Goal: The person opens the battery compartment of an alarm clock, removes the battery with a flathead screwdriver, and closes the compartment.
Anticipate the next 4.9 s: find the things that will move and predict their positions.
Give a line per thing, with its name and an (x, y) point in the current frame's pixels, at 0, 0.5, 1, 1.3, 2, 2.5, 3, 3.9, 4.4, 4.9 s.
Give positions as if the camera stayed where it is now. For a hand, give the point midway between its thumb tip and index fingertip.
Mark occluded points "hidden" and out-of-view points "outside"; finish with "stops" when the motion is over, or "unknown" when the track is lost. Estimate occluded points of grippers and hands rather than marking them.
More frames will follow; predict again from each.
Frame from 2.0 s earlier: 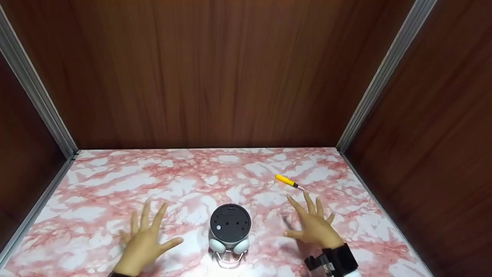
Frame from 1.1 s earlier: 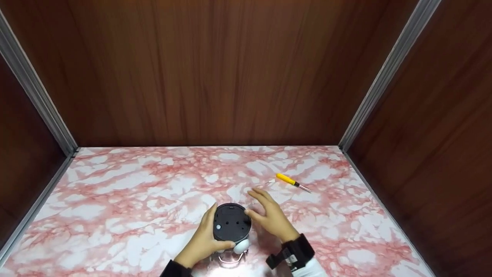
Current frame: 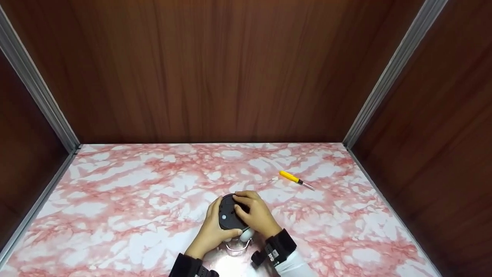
small black battery cover: (232, 200) (235, 200) (235, 200) (236, 200) (234, 200) (233, 199) (233, 199) (235, 198) (246, 187) (263, 183)
right hand: (238, 198) (233, 201) (234, 201) (234, 201) (237, 196) (237, 195) (238, 195) (240, 191) (251, 180) (268, 177)

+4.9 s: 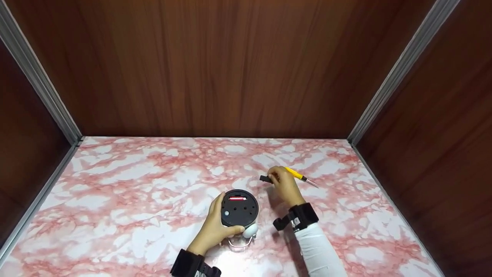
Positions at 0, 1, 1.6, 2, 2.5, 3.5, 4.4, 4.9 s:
right hand: (272, 173) (280, 170) (278, 170) (279, 171) (279, 172) (279, 172) (285, 167) (286, 165)

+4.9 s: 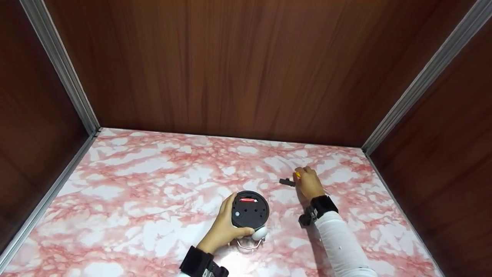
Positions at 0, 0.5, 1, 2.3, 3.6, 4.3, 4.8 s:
yellow-handled flathead screwdriver: (304, 179) (306, 180) (305, 181) (299, 173) (288, 183) (281, 187) (277, 188)

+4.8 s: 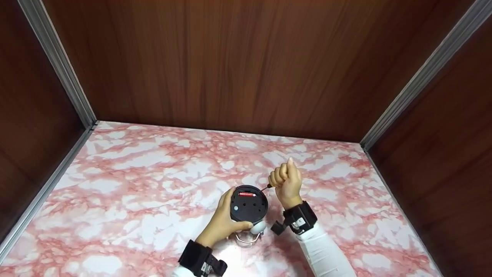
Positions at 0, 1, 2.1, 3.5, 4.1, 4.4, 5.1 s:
yellow-handled flathead screwdriver: (276, 182) (269, 184) (258, 183) (278, 186) stops
right hand: (293, 167) (281, 171) (259, 168) (299, 171) stops

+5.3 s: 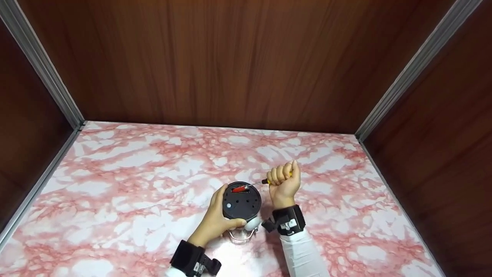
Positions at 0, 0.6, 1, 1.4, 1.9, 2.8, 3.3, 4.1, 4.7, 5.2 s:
yellow-handled flathead screwdriver: (271, 180) (272, 181) (273, 181) (275, 180) (277, 178) (299, 168) (302, 163) (301, 160) (297, 162) (295, 165)
right hand: (296, 167) (296, 168) (297, 168) (299, 168) (301, 166) (317, 161) (309, 156) (301, 157) (295, 160) (291, 161)

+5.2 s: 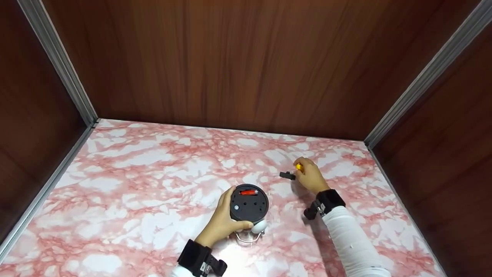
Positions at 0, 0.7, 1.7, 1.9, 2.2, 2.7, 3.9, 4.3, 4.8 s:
right hand: (299, 165) (297, 165) (297, 168) (297, 168) (298, 168) (298, 169) (294, 167) (284, 171) (269, 186)

